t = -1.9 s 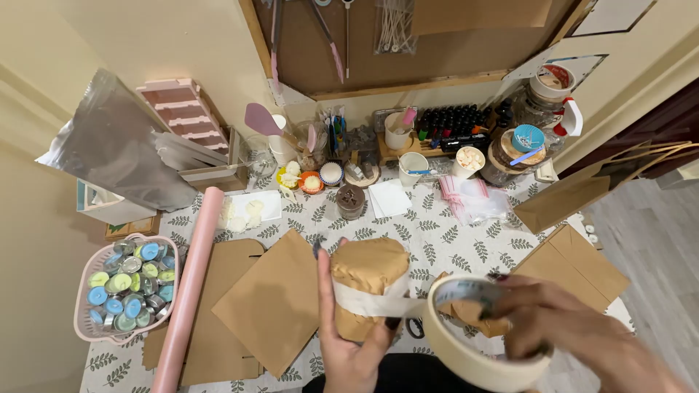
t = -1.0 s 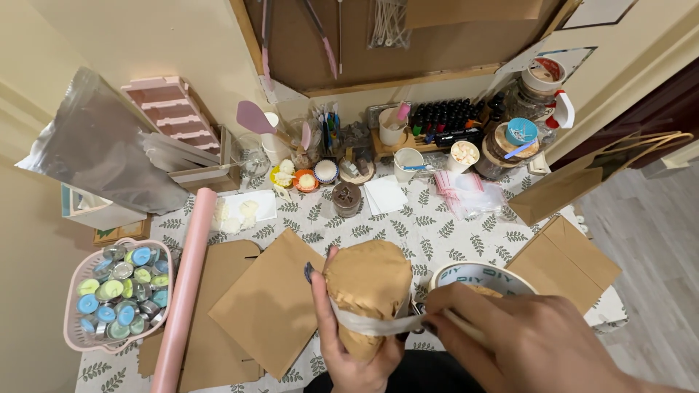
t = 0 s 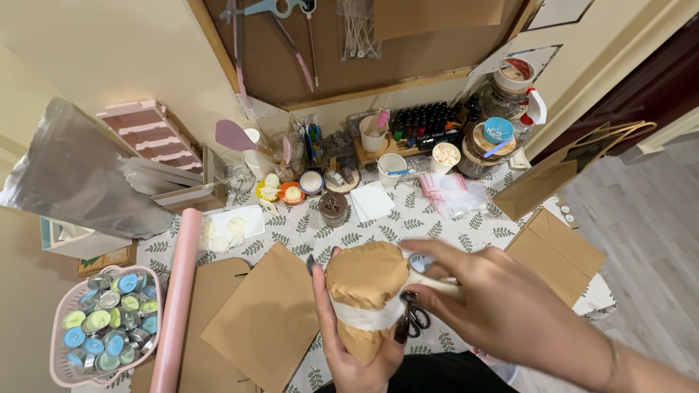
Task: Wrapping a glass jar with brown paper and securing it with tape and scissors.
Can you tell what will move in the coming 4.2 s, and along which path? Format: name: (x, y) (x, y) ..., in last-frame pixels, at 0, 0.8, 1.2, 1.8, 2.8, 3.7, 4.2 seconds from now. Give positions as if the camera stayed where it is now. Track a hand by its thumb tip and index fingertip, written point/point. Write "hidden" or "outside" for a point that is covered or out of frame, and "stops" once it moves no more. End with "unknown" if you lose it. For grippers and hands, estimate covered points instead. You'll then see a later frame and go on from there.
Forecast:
glass jar wrapped in brown paper: (367, 297) (371, 323) (379, 328) (386, 344) (384, 356) (368, 371) (370, 356)
roll of masking tape: (439, 277) (417, 293) (433, 299) (439, 310) (415, 290) (423, 312) (439, 318)
left hand: (403, 315)/(317, 267) (386, 338)/(372, 287) (397, 350)/(380, 297) (392, 359)/(386, 309) (395, 384)/(384, 314) (345, 391)/(349, 334) (390, 375)/(379, 325)
right hand: (404, 296)/(398, 247) (400, 316)/(388, 295) (419, 323)/(403, 286) (438, 340)/(432, 312) (419, 318)/(426, 311) (419, 338)/(426, 348) (420, 352)/(446, 353)

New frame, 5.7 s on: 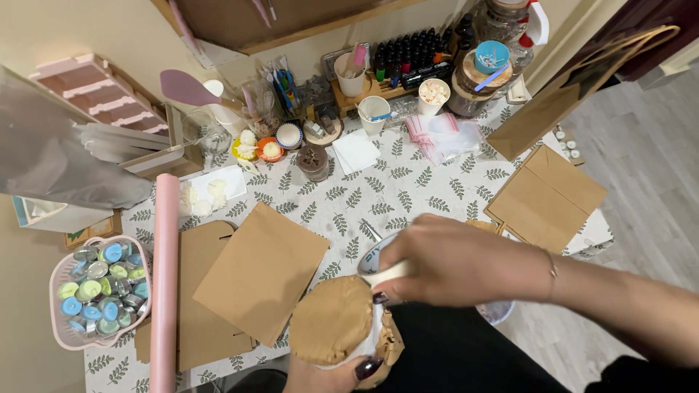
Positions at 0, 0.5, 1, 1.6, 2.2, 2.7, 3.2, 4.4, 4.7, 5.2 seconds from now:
glass jar wrapped in brown paper: (344, 330) (343, 337) (367, 321) (381, 309) (379, 304) (362, 314) (350, 321) (370, 308) (370, 312) (353, 318)
roll of masking tape: (386, 262) (369, 261) (403, 268) (440, 276) (445, 276) (431, 261) (421, 247) (431, 272) (434, 273) (419, 265)
left hand: (375, 356)/(367, 307) (369, 368)/(342, 297) (371, 365)/(360, 284) (409, 334)/(382, 274) (391, 330)/(386, 277) unknown
right hand: (380, 299)/(386, 284) (377, 314)/(385, 297) (405, 300)/(419, 300) (420, 304)/(450, 311) (432, 302)/(453, 318) (431, 286)/(445, 284) (427, 293)/(426, 280) (419, 295)/(449, 296) (429, 300)/(437, 293) (412, 296)/(413, 280)

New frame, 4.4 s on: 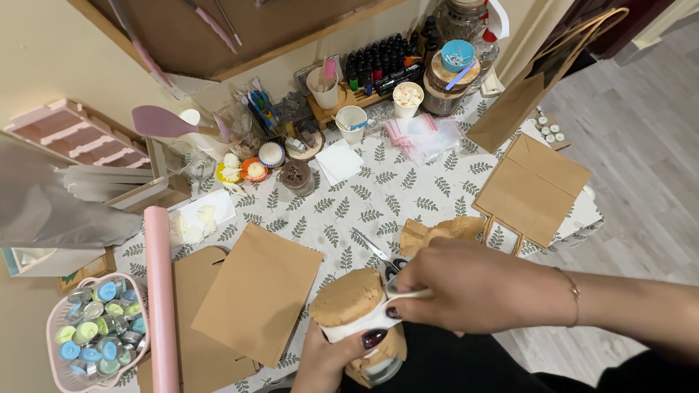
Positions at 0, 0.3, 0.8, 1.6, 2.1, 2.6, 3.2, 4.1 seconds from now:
glass jar wrapped in brown paper: (358, 324) (359, 328) (351, 333) (342, 315) (330, 301) (330, 281) (327, 270) (345, 268)
roll of masking tape: (406, 286) (410, 286) (397, 278) (384, 269) (361, 260) (357, 235) (353, 226) (373, 228)
black-handled scissors: (381, 254) (381, 254) (381, 254) (381, 254) (381, 254) (385, 264) (405, 284) (397, 282)
left hand: (369, 337)/(367, 295) (363, 356)/(367, 298) (345, 357)/(355, 315) (345, 313)/(346, 288) (326, 292)/(337, 285) (320, 277)/(331, 267) (320, 264)/(328, 258) (340, 261)/(347, 256)
right hand: (396, 311)/(427, 308) (408, 315)/(417, 305) (393, 311)/(395, 293) (379, 289)/(382, 283) (396, 275)/(397, 267) (403, 281)/(401, 259) (419, 303)/(406, 312) (404, 299)/(393, 302)

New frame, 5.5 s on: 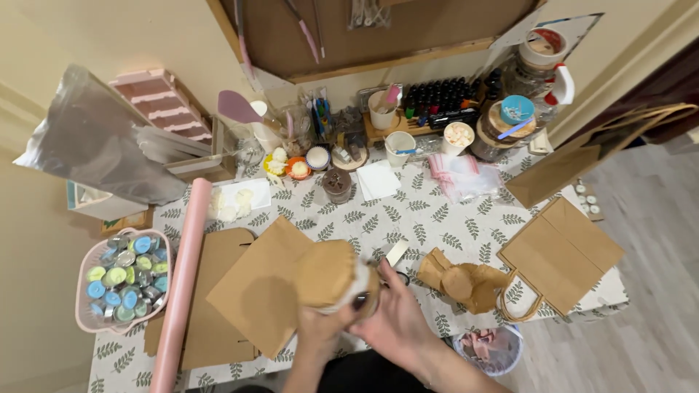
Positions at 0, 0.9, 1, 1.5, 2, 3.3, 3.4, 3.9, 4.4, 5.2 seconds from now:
glass jar wrapped in brown paper: (336, 279) (526, 261) (560, 252) (614, 180) (548, 154) (377, 226) (371, 233) (320, 258) (300, 272) (297, 253)
black-handled scissors: (400, 278) (400, 278) (400, 278) (400, 278) (400, 278) (400, 278) (400, 278) (392, 290) (377, 295) (393, 258)
crumpled brown paper piece: (462, 283) (462, 283) (462, 283) (462, 283) (462, 283) (507, 260) (504, 260) (389, 296) stops
left hand: (356, 303)/(341, 265) (568, 317)/(554, 187) (607, 314)/(578, 163) (655, 219)/(610, 157) (557, 158)/(547, 132) (369, 223)/(375, 213) (359, 232)/(366, 221) (301, 261)/(317, 243) (268, 247)/(329, 252) (261, 246)/(308, 219)
right hand: (383, 263)/(346, 259) (538, 235)/(500, 226) (564, 239)/(522, 222) (633, 179)/(588, 164) (562, 158)/(521, 166) (487, 300)/(499, 283) (485, 304)/(502, 288) (404, 315)/(402, 288) (395, 314)/(394, 301) (402, 267)/(386, 266)

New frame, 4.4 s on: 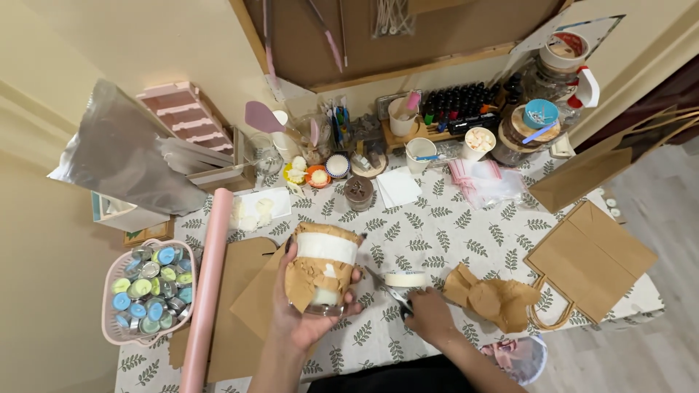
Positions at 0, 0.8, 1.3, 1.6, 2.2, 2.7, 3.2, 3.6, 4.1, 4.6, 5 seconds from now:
glass jar wrapped in brown paper: (323, 269) (320, 249) (324, 257) (343, 252) (358, 260) (351, 244) (350, 246) (352, 243) (353, 244) (353, 247) (358, 252)
black-handled scissors: (394, 295) (415, 253) (370, 251) (390, 220) (443, 240) (403, 305) (399, 303) (402, 305) (402, 308) (423, 313) (467, 287)
left hand: (291, 244)/(351, 249) (285, 242)/(330, 216) (319, 277)/(329, 237) (311, 275)/(324, 224) (330, 249)/(344, 235) (323, 235)/(332, 223) (323, 239)/(330, 226) (329, 237)/(329, 224) (330, 239)/(327, 224) (325, 241)/(334, 225) (326, 241)/(346, 233)
right hand: (412, 315)/(410, 301) (423, 265)/(406, 264) (394, 240)/(341, 256) (387, 243)/(364, 223) (440, 271)/(439, 231) (422, 346)/(421, 314) (420, 350)/(412, 312) (416, 350)/(412, 316) (418, 356)/(413, 320) (430, 359)/(430, 318) (476, 335)/(464, 294)

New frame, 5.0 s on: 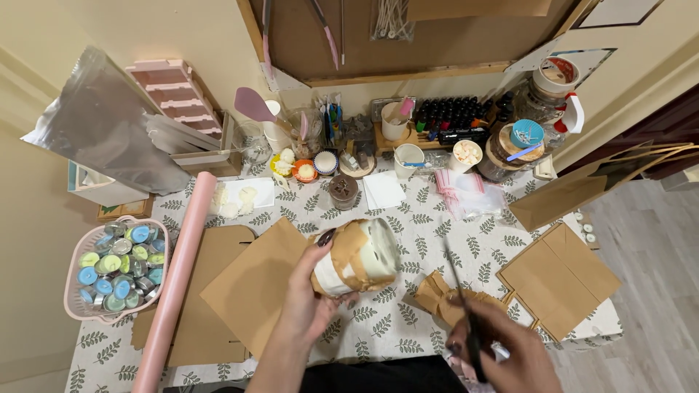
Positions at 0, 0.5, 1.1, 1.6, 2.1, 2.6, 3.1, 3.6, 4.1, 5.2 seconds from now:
glass jar wrapped in brown paper: (354, 257) (351, 250) (372, 260) (379, 259) (390, 263) (391, 270) (363, 269) (343, 264) (349, 266) (375, 279)
black-handled scissors: (463, 303) (435, 306) (431, 297) (435, 296) (442, 303) (443, 309) (450, 282) (437, 300) (411, 329) (432, 337)
small brown paper scrap: hidden hidden hidden hidden hidden (422, 267) (435, 272) (447, 277) stops
left hand: (323, 243)/(344, 237) (320, 227)/(369, 238) (348, 230)/(378, 247) (356, 232)/(382, 246) (365, 238)/(392, 250) (366, 246)/(388, 252) (341, 251)/(367, 258) (315, 247)/(354, 248) (324, 252)/(339, 249) (369, 275)/(358, 261)
right hand: (461, 352)/(453, 310) (459, 343)/(445, 296) (451, 328)/(434, 289) (434, 332)/(437, 292) (436, 344)/(437, 302) (434, 341)/(446, 310) (442, 296)/(440, 285) (435, 336)/(440, 297) (438, 376)/(422, 326) (418, 375)/(432, 353)

